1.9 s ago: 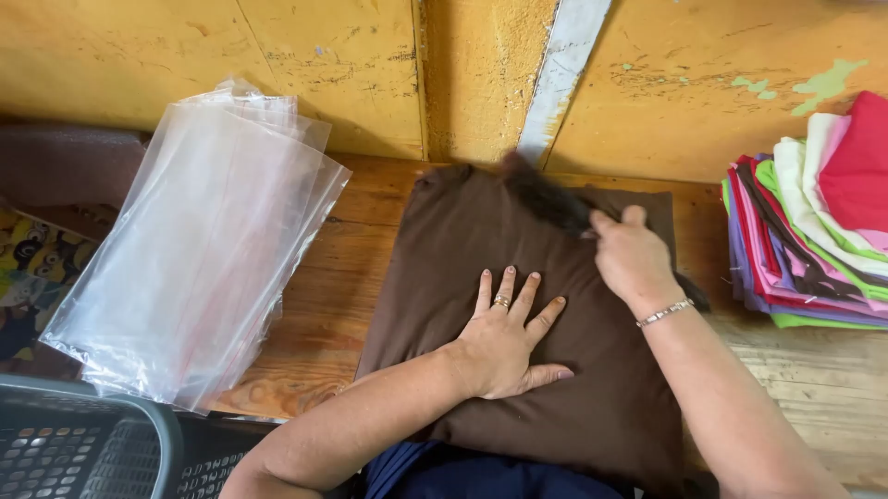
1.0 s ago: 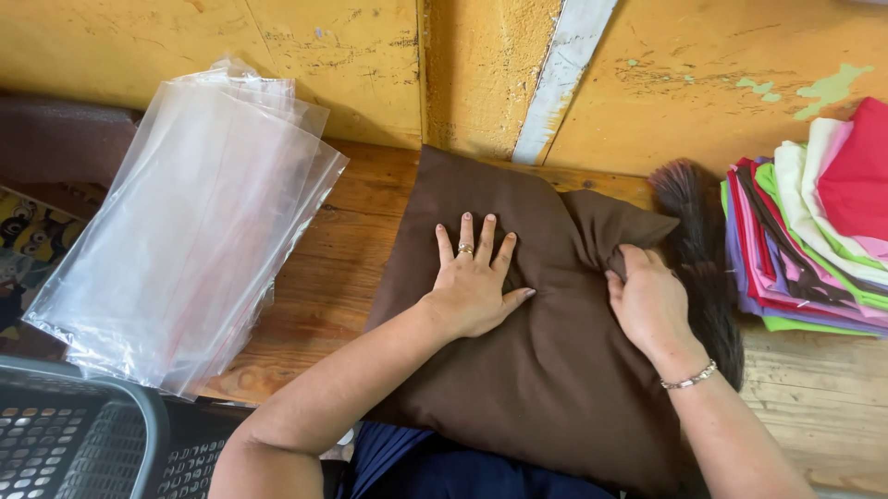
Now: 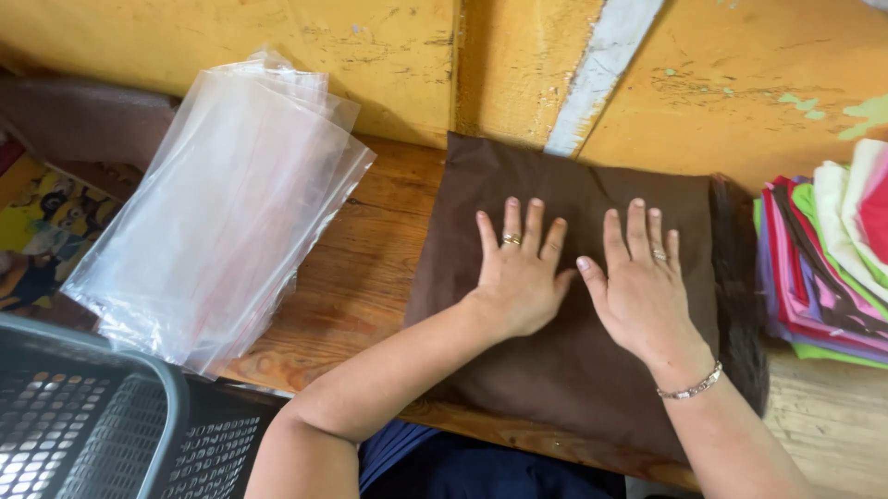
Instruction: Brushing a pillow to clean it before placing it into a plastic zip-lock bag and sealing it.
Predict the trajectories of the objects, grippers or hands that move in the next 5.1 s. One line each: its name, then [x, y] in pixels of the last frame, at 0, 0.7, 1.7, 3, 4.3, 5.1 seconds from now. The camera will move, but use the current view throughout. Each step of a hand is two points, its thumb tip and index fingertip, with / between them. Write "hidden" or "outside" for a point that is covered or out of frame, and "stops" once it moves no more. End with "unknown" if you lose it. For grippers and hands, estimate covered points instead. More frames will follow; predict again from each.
clear plastic zip-lock bag: [222, 219] [222, 219] [236, 202] [226, 203] [394, 222] [423, 241]
left hand: [575, 272]/[560, 219] [461, 222]/[463, 225] [330, 208]/[273, 173] [276, 186]/[277, 190] [478, 191]/[468, 187] [502, 219]/[506, 220]
right hand: [583, 261]/[612, 213] [539, 249]/[542, 218] [397, 223]/[396, 206] [385, 226]/[386, 218] [491, 199]/[497, 202] [548, 242]/[550, 234]

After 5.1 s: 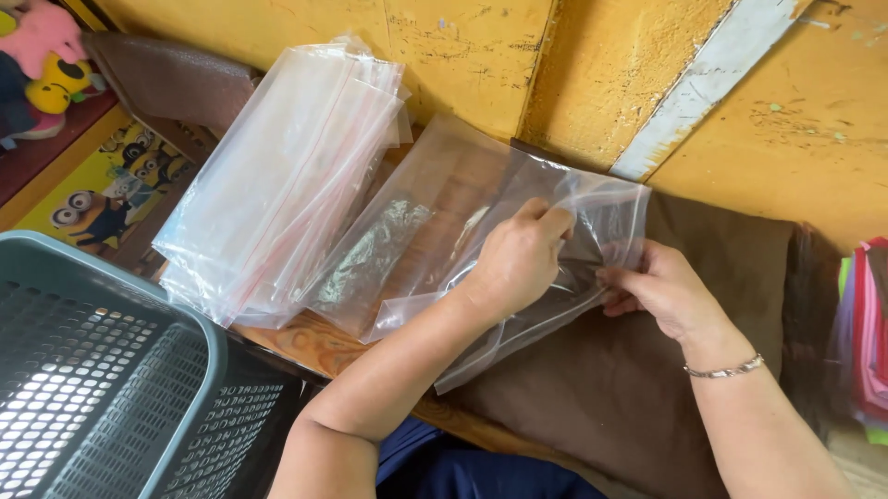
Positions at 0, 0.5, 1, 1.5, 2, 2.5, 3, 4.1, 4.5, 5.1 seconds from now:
brown pillow: [624, 340] [624, 340] [624, 340] [620, 336] [628, 355] [687, 314] [736, 363] [713, 332] [704, 317] [670, 333]
clear plastic zip-lock bag: [472, 249] [478, 244] [484, 265] [482, 268] [467, 269] [440, 246] [445, 270] [466, 247] [464, 234] [450, 251]
left hand: [556, 239]/[559, 240] [510, 210]/[530, 145] [584, 330]/[588, 258] [566, 349]/[573, 274] [561, 329]/[535, 273] [504, 244]/[520, 189] [577, 282]/[589, 260] [564, 295]/[609, 205] [528, 313]/[533, 304] [622, 299]/[584, 225]
right hand: [599, 269]/[602, 261] [599, 330]/[601, 314] [658, 241]/[678, 210] [648, 248]/[656, 224] [574, 470]/[625, 340] [708, 330]/[714, 292] [824, 358]/[795, 329] [733, 318]/[701, 267] [719, 293]/[704, 250] [647, 324]/[634, 312]

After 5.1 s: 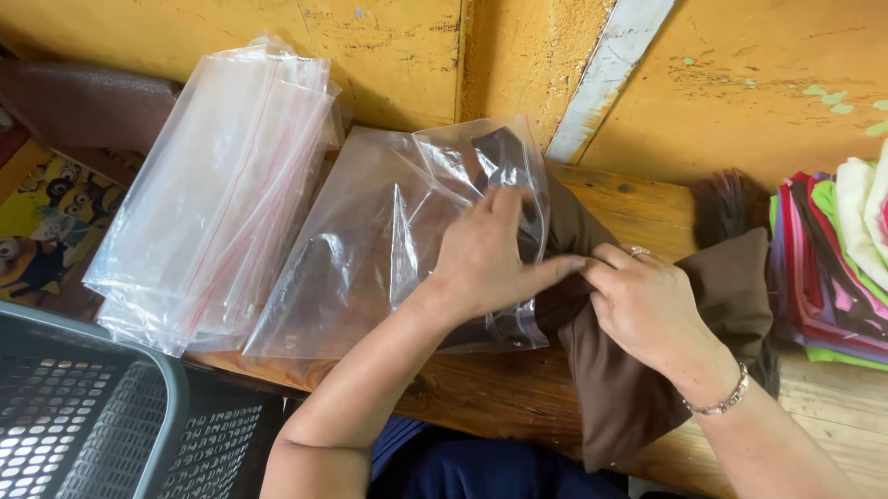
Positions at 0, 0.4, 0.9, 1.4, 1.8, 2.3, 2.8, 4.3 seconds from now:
brown pillow: [617, 291] [606, 288] [591, 278] [590, 276] [574, 268] [572, 257] [537, 250] [485, 231]
clear plastic zip-lock bag: [402, 243] [395, 261] [415, 224] [391, 243] [398, 245] [428, 214] stops
left hand: [573, 265]/[530, 199] [548, 208]/[520, 158] [593, 241]/[615, 211] [528, 202]/[525, 169] [573, 229]/[578, 220] [658, 269]/[619, 199] [584, 236]/[554, 180] [602, 241]/[581, 207]
right hand: [604, 286]/[591, 277] [595, 299]/[568, 287] [574, 294]/[567, 274] [577, 301]/[541, 261] [569, 291]/[568, 267] [598, 240]/[621, 196] [549, 236]/[572, 205] [567, 263]/[638, 181]

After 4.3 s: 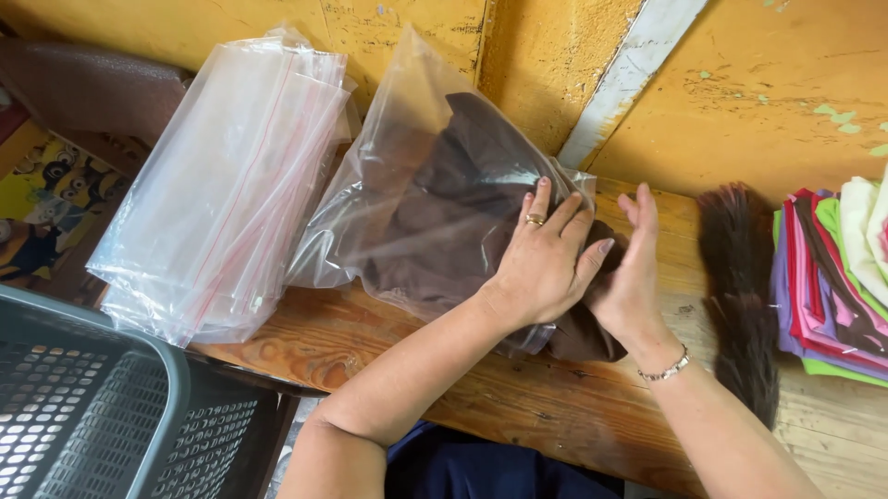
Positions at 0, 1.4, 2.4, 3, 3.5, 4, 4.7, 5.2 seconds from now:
brown pillow: [493, 233] [464, 242] [489, 271] [462, 256] [454, 249] [461, 250] [499, 238] [496, 252]
clear plastic zip-lock bag: [437, 208] [468, 248] [483, 271] [478, 255] [465, 253] [467, 254] [492, 238] [498, 255]
left hand: [611, 247]/[590, 212] [645, 302]/[612, 232] [646, 304]/[614, 221] [612, 272]/[590, 211] [600, 261]/[590, 212] [614, 294]/[576, 216] [570, 261]/[554, 214] [643, 329]/[607, 208]
right hand: [574, 268]/[648, 188] [572, 360]/[604, 256] [559, 325]/[583, 239] [553, 359]/[577, 266] [547, 332]/[540, 278] [592, 203]/[599, 176] [611, 215]/[609, 214] [605, 208]/[593, 219]

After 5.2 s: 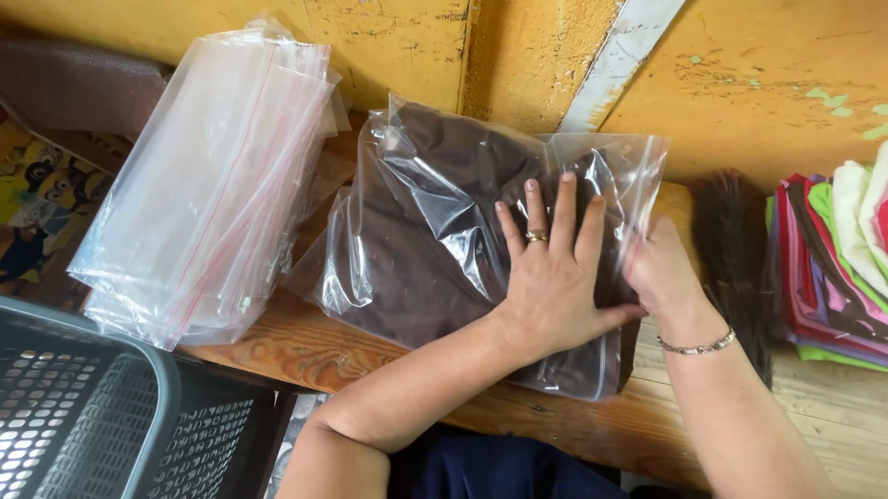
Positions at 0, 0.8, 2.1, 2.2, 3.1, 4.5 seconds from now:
brown pillow: [486, 247] [468, 240] [476, 228] [476, 231] [578, 244] [529, 273]
clear plastic zip-lock bag: [488, 249] [474, 244] [510, 249] [516, 251] [599, 250] [557, 285]
left hand: [635, 321]/[598, 199] [548, 263]/[557, 216] [565, 259]/[581, 237] [591, 254]/[601, 245] [573, 236]/[532, 174] [610, 306]/[599, 217]
right hand: [595, 199]/[584, 211] [589, 237]/[576, 250] [648, 309]/[675, 307] [663, 294]/[689, 299] [653, 285]/[685, 230] [610, 218]/[601, 199]

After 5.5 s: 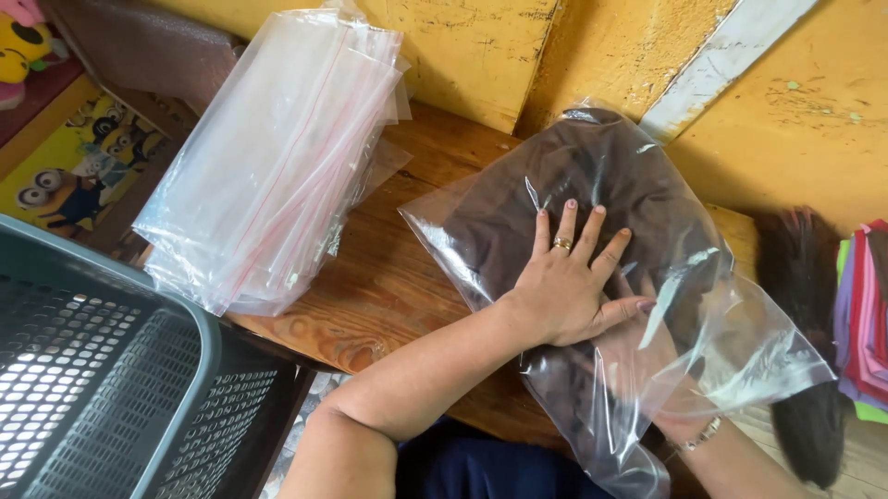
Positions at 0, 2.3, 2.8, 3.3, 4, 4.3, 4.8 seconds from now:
brown pillow: [569, 256] [557, 309] [561, 309] [575, 306] [563, 305] [575, 312] [580, 314]
clear plastic zip-lock bag: [610, 291] [597, 324] [605, 320] [625, 326] [615, 327] stops
left hand: [648, 306]/[625, 234] [635, 244]/[596, 185] [619, 256]/[603, 194] [619, 256]/[602, 192] [617, 253]/[598, 195] [619, 251]/[593, 187] [630, 220]/[612, 204]
right hand: [589, 354]/[599, 282] [630, 273]/[644, 241] [679, 267]/[692, 250] [725, 286]/[721, 250] [656, 326]/[726, 277] [723, 305]/[761, 295] [694, 368]/[680, 340]

